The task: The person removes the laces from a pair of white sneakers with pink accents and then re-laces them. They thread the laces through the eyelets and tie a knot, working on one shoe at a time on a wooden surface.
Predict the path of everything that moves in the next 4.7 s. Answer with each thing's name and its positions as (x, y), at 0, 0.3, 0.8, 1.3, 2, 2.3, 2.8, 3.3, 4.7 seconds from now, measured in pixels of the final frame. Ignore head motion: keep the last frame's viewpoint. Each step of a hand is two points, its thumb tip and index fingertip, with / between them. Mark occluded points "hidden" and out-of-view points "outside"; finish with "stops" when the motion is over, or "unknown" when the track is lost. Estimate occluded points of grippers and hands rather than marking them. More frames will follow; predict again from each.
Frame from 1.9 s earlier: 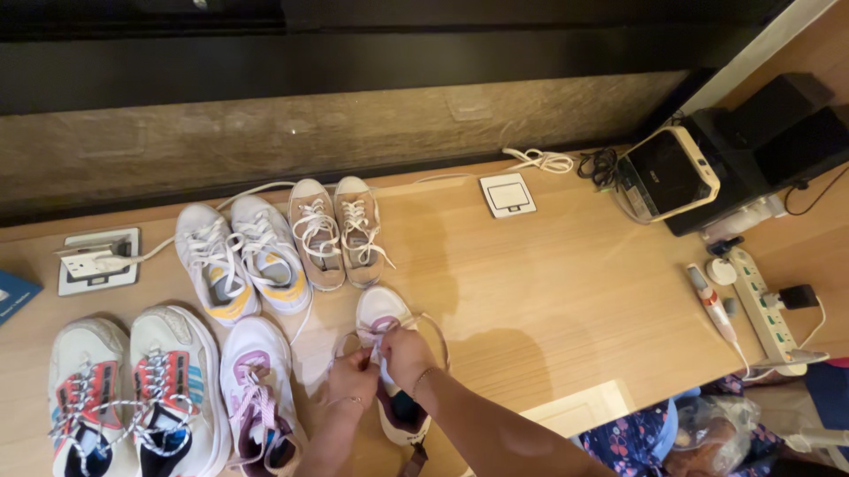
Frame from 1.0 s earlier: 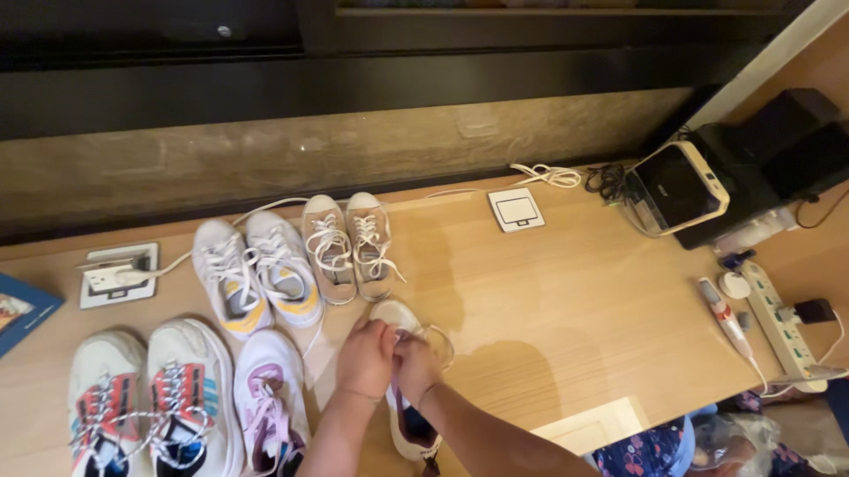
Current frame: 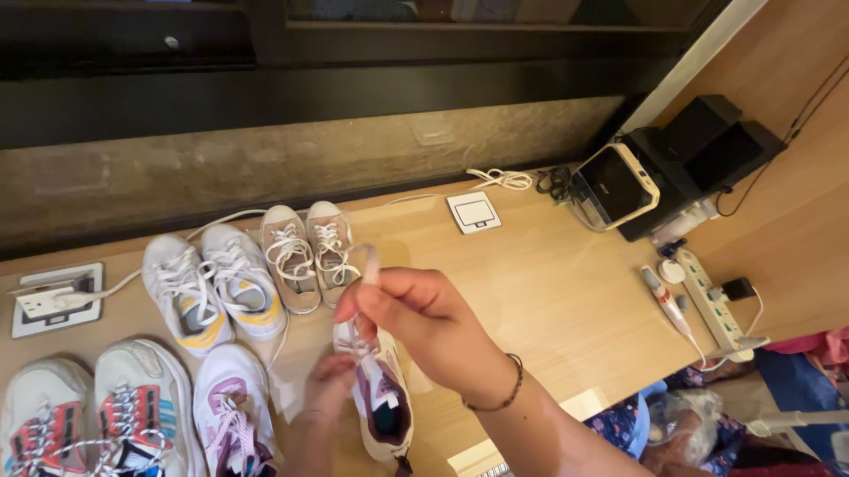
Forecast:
pale pink shoelace: (363, 318) (359, 343) (354, 354) (343, 361) (343, 350) (347, 358) (368, 362) (366, 365) (349, 363)
left hand: (357, 371)/(352, 358) (339, 365)/(323, 362) (315, 328)/(315, 347) (295, 286)/(301, 307) (271, 273)/(293, 289) (279, 281)/(298, 288) (370, 363)/(358, 354) (378, 384)/(360, 363) (317, 338)/(323, 342)
right hand: (367, 299)/(348, 323) (356, 326)/(351, 343) (381, 358)/(385, 371) (362, 386)/(368, 394) (375, 355)/(370, 348) (379, 338)/(378, 343) (380, 354)/(384, 350) (373, 348)/(376, 347) (382, 375)/(386, 365)

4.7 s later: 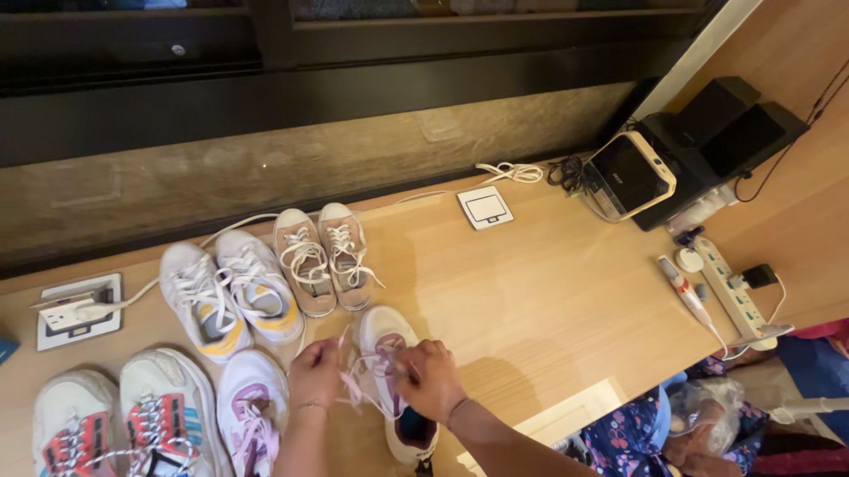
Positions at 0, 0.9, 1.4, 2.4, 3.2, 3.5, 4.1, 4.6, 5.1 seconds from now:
pale pink shoelace: (367, 366) (387, 362) (367, 364) (349, 369) (369, 358) (360, 368) (375, 348) (367, 350) (377, 344)
left hand: (335, 342)/(341, 346) (400, 374)/(382, 360) (394, 377)/(381, 368) (333, 330)/(333, 326) (368, 348)/(373, 344) (355, 341)/(362, 330) (294, 314)/(315, 310) (304, 298)/(322, 278) (368, 327)/(370, 314)
right hand: (401, 378)/(405, 367) (404, 370)/(396, 357) (358, 343)/(356, 344) (358, 376)/(362, 367) (377, 328)/(365, 335) (374, 354)/(364, 361) (421, 316)/(422, 326) (389, 315)/(387, 298) (375, 317)/(379, 316)

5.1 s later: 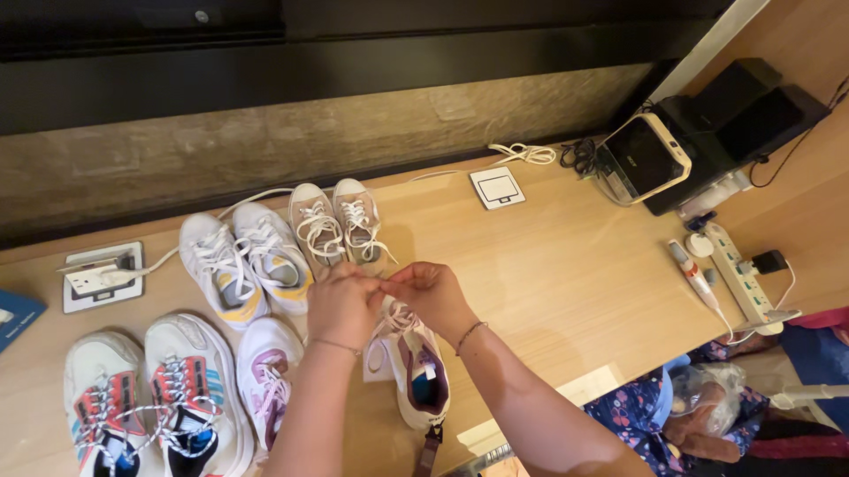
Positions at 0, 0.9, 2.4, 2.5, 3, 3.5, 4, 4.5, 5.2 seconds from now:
pale pink shoelace: (389, 311) (394, 317) (394, 314) (394, 313) (448, 268) (457, 273) (406, 327) (398, 323) (404, 318)
left hand: (381, 295)/(383, 282) (401, 320)/(400, 328) (411, 333)/(412, 326) (412, 337)/(407, 311) (416, 350)/(389, 313) (429, 327)/(421, 319) (390, 335)/(376, 332) (408, 352)/(379, 342) (399, 334)/(382, 327)
right hand: (387, 286)/(390, 286) (420, 336)/(418, 327) (424, 324)/(422, 325) (430, 312)/(428, 314) (540, 203)/(533, 203) (517, 234)/(516, 222) (426, 331)/(431, 342) (426, 308)/(429, 313) (424, 314)/(428, 318)

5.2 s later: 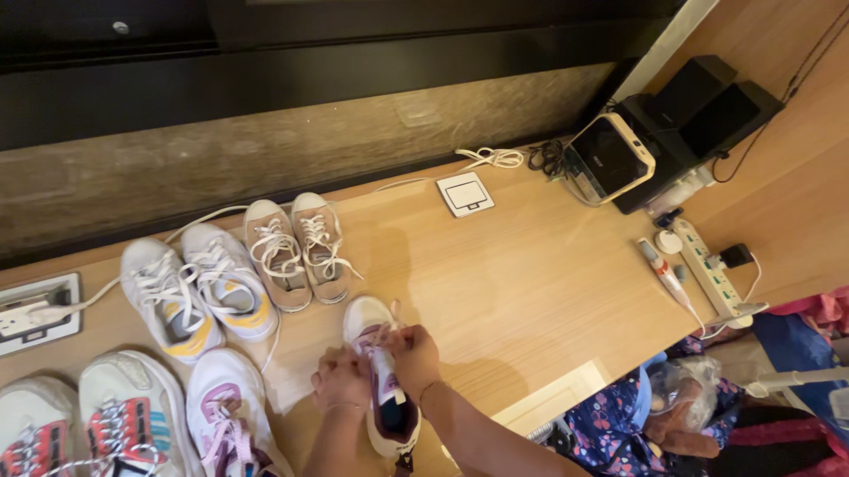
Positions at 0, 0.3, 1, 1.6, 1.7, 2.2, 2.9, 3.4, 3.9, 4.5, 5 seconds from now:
white sneaker with pink accents: (382, 376) (382, 376) (382, 374) (378, 375) (377, 375) (378, 369) (380, 369) (379, 378) (375, 379) (375, 357) (376, 374)
pale pink shoelace: (373, 341) (369, 345) (340, 359) (360, 351) (362, 349) (364, 350) (370, 342) (368, 348) (359, 353) (352, 353) (343, 367)
left hand: (368, 358)/(351, 351) (339, 345)/(342, 346) (157, 383)/(168, 374) (377, 368)/(356, 363) (385, 374)/(364, 373) (360, 371)/(357, 363) (359, 354)/(354, 363) (361, 362)/(358, 355) (373, 372)/(364, 361) (354, 388)/(353, 379) (334, 357)/(338, 347)
right hand: (393, 335)/(398, 338) (414, 322)/(415, 332) (411, 317)/(412, 326) (384, 344)/(385, 334) (378, 360)/(375, 353) (379, 360)/(376, 362) (376, 361)/(374, 356) (368, 361)/(366, 359) (345, 372)/(343, 371) (234, 419)/(214, 444) (362, 414)/(370, 434)

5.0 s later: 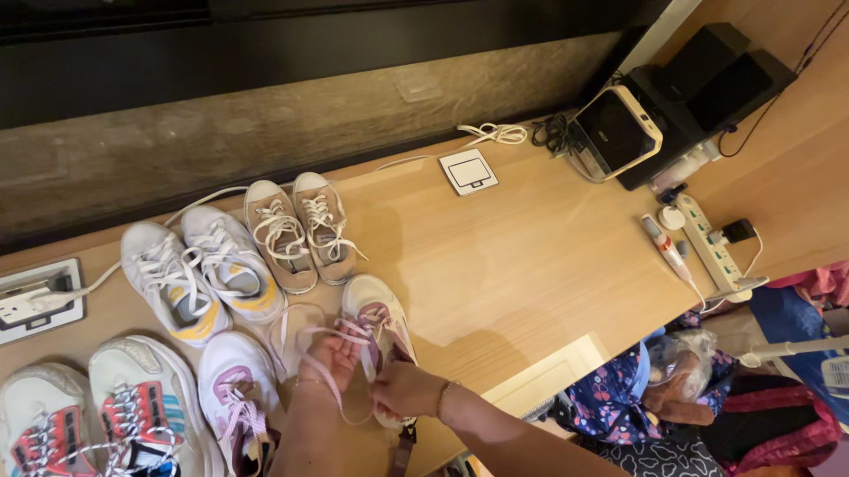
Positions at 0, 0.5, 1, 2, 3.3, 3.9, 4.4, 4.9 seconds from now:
pale pink shoelace: (348, 344) (343, 325) (345, 302) (371, 333) (371, 326) (364, 324) (373, 321) (392, 308)
left hand: (337, 335)/(341, 325) (337, 310)/(342, 297) (324, 260)/(353, 277) (369, 326)/(368, 337) (384, 334)/(382, 333) (388, 327)/(388, 326) (392, 338)/(382, 318) (398, 338)/(391, 318)
right hand: (370, 389)/(378, 408) (354, 317)/(359, 319) (344, 287)/(350, 297) (376, 306)/(366, 315) (402, 330)/(396, 324) (403, 329)/(398, 326) (404, 327)/(404, 329) (424, 256)/(420, 257)

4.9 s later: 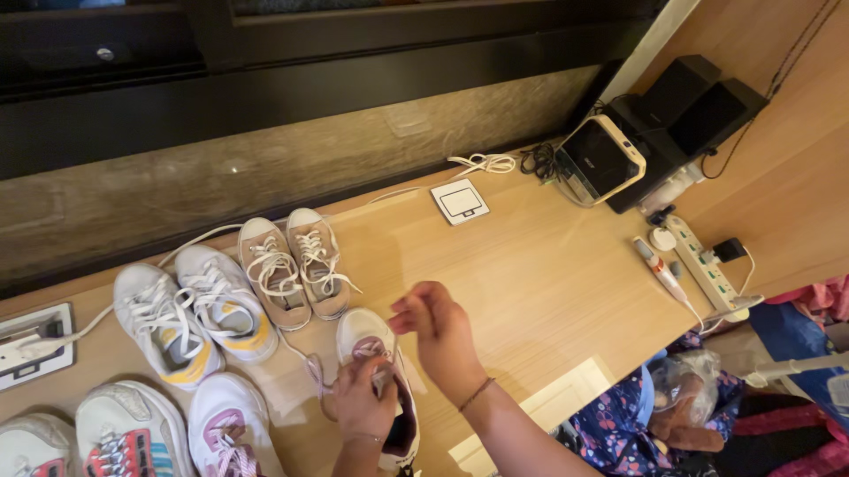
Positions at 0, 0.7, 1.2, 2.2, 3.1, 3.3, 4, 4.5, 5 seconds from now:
pale pink shoelace: (381, 354) (482, 421) (417, 365) (356, 379) (366, 371) (364, 370) (366, 366) (331, 381) (347, 397)
left hand: (391, 381)/(383, 360) (403, 387)/(347, 369) (395, 394)/(369, 387) (355, 400)/(355, 389) (359, 381)/(357, 387) (354, 385)/(354, 386) (356, 362)/(354, 363) (369, 407)/(347, 379) (360, 407)/(345, 395)
right hand: (412, 300)/(408, 301) (631, 362)/(588, 359) (444, 331)/(436, 266) (374, 389)/(379, 351) (372, 384)/(380, 371) (372, 382)/(379, 369) (361, 406)/(351, 394) (340, 396)/(336, 395) outside

